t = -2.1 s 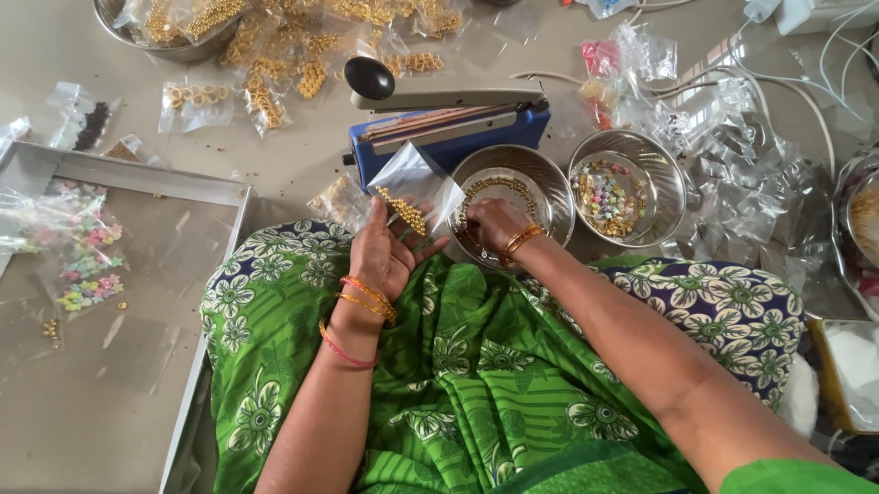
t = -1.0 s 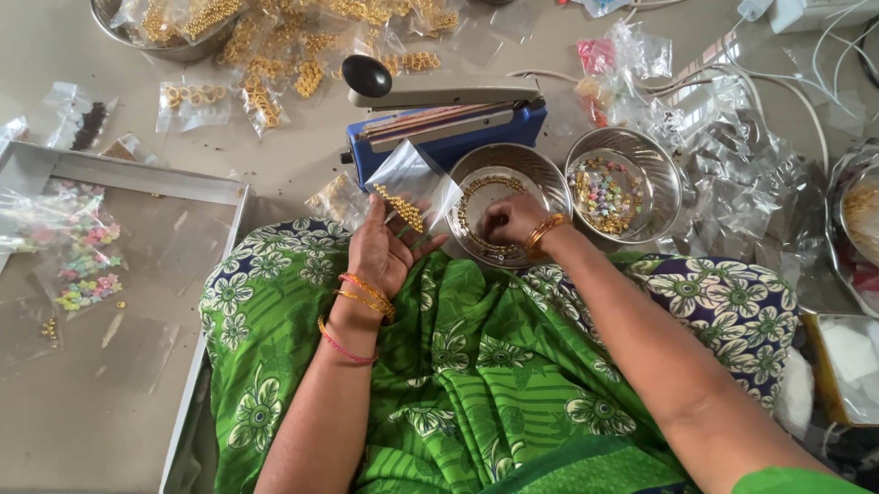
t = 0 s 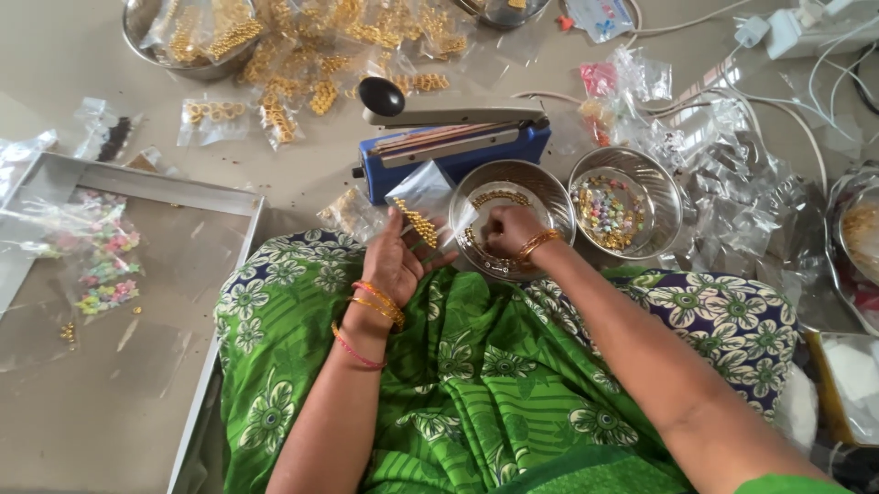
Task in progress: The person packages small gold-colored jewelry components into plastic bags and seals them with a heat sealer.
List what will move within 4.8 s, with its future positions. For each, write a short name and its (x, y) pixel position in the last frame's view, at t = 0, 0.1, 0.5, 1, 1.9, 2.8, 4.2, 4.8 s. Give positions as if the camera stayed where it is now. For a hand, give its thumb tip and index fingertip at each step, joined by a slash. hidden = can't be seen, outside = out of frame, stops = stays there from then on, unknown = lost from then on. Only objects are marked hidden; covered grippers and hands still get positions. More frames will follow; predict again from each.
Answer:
right hand: (487, 238)/(489, 231) (489, 238)/(490, 230) (491, 204)/(492, 198) (478, 173)/(474, 169) (536, 213)/(530, 203) (481, 223)/(477, 206) (503, 209)/(479, 196) (488, 207)/(493, 197)

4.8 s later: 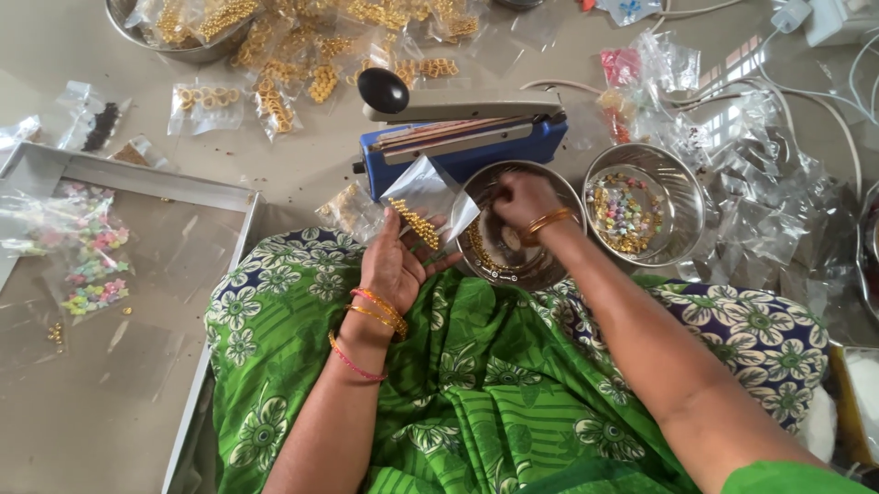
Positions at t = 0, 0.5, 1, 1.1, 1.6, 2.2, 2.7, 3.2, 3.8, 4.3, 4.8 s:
right hand: (495, 203)/(500, 193) (503, 205)/(483, 194) (491, 215)/(485, 195) (492, 208)/(485, 190) (488, 170)/(484, 167) (499, 211)/(482, 194) (485, 241)/(469, 225) (512, 202)/(509, 202) (502, 206)/(500, 207) (547, 189)/(552, 172) (537, 186)/(547, 176)

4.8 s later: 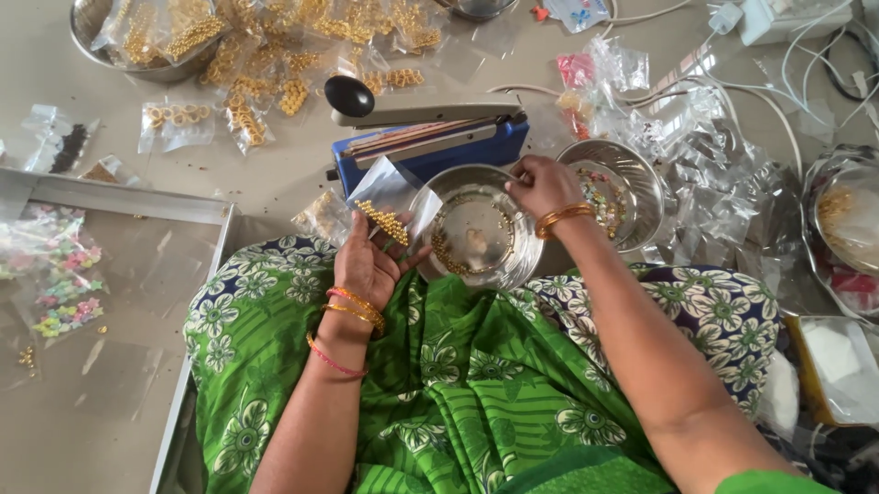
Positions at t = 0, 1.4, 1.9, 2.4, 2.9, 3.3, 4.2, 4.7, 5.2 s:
steel bowl with gold beads: (477, 228) (495, 220) (495, 220) (495, 220) (495, 220) (495, 220) (495, 220) (495, 223) (465, 233)
right hand: (509, 186)/(519, 175) (452, 232)/(450, 229) (473, 209)/(476, 204) (478, 222)/(473, 206) (477, 221)/(472, 208) (466, 221)/(458, 218) (467, 249)/(450, 246) (533, 190)/(528, 173) (540, 209)/(560, 183)

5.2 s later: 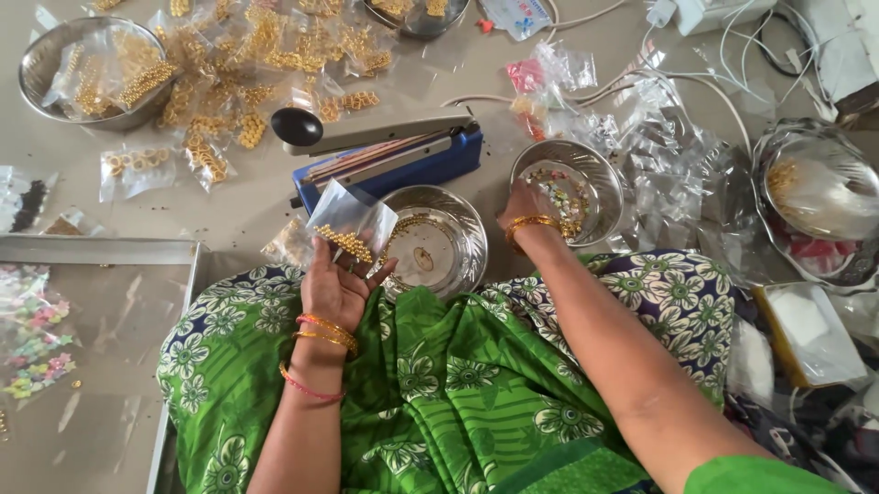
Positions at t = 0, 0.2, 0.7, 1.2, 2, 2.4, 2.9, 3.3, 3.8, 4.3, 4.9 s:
clear plastic bag of gold beads: (349, 226) (346, 222) (313, 218) (312, 220) (316, 222) stops
steel bowl with multicolored beads: (566, 193) (561, 190) (433, 212) (424, 234) (426, 238) (440, 233) stops
small empty clear plastic bag: hidden hidden hidden hidden hidden hidden (445, 201) (446, 201) (410, 248) (436, 228) (436, 228)
left hand: (315, 239)/(345, 237) (310, 235)/(343, 230) (282, 242)/(315, 222) stops
right hand: (502, 212)/(518, 184) (511, 207)/(514, 194) (430, 272)/(424, 267) (416, 292)/(410, 286) (455, 224)/(454, 217) (449, 241)/(446, 206) (461, 209)/(461, 194) (460, 210)/(458, 194) (443, 274)/(417, 254) (489, 211)/(472, 208) (463, 208)/(447, 200)

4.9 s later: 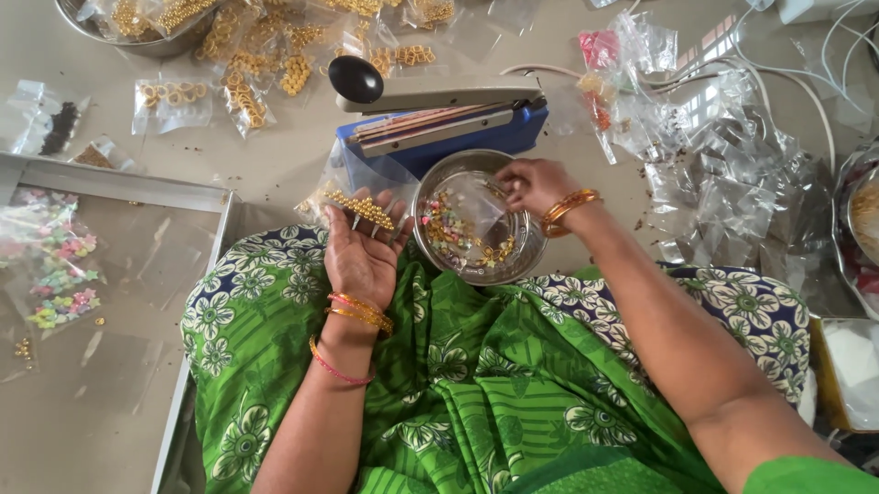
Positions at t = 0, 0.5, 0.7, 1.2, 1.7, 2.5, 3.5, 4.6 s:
clear plastic bag of gold beads: (365, 193) (365, 192) (368, 192) (393, 183) (400, 178) (426, 188) (452, 231) (451, 225)
steel bowl with multicolored beads: (479, 217) (478, 217) (482, 218) (478, 215) (490, 210) (576, 213) stops
left hand: (327, 210)/(365, 193) (327, 211)/(363, 196) (330, 211)/(365, 197) (387, 206)/(386, 191) (409, 212)/(397, 183) (432, 223)/(426, 198) (423, 215)/(427, 211) (434, 210)/(435, 213)
right hand: (510, 193)/(494, 183) (527, 185)/(514, 183) (526, 179)/(520, 170) (519, 194)/(529, 168) (535, 196)/(541, 167) (512, 162)/(504, 147) (480, 199)/(475, 196) (468, 201)/(469, 201)

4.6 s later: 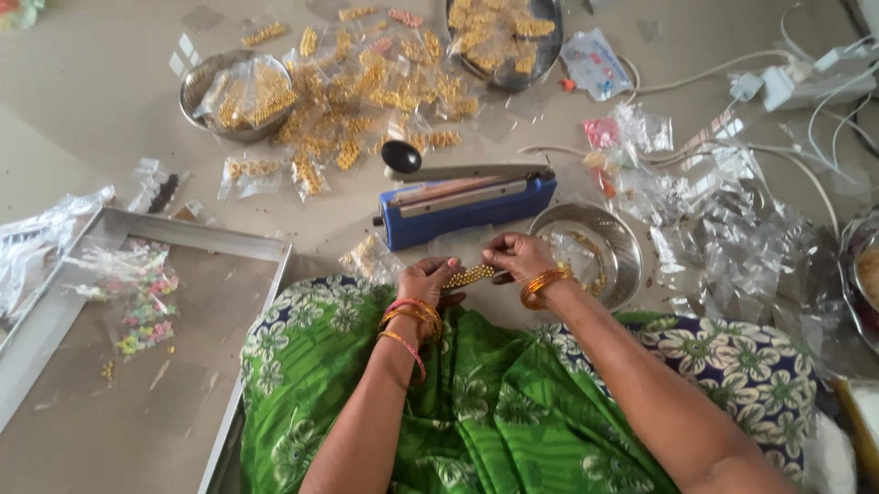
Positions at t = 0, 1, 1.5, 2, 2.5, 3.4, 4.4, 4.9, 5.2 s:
clear plastic bag of gold beads: (470, 273) (470, 229) (482, 223) (491, 219) (489, 219) (461, 229) (514, 139) hidden hidden
blue heat sealer with black knob: (467, 204) (467, 204) (467, 204) (474, 195) (479, 206) (475, 223) stops
left hand: (455, 259)/(456, 262) (449, 230)/(453, 238) (454, 237)/(461, 246) (448, 242)/(442, 239) (449, 244)/(441, 236) (419, 226)/(450, 237) (481, 264)/(489, 273) (492, 293)/(489, 291) (485, 293)/(480, 290)
right hand: (486, 251)/(487, 252) (484, 211)/(492, 210) (418, 189)/(432, 161) (352, 204)/(379, 196) (363, 201)/(387, 193) (467, 252)/(482, 218) (557, 152)/(565, 151) (574, 264)/(586, 234) (590, 244)/(590, 238)

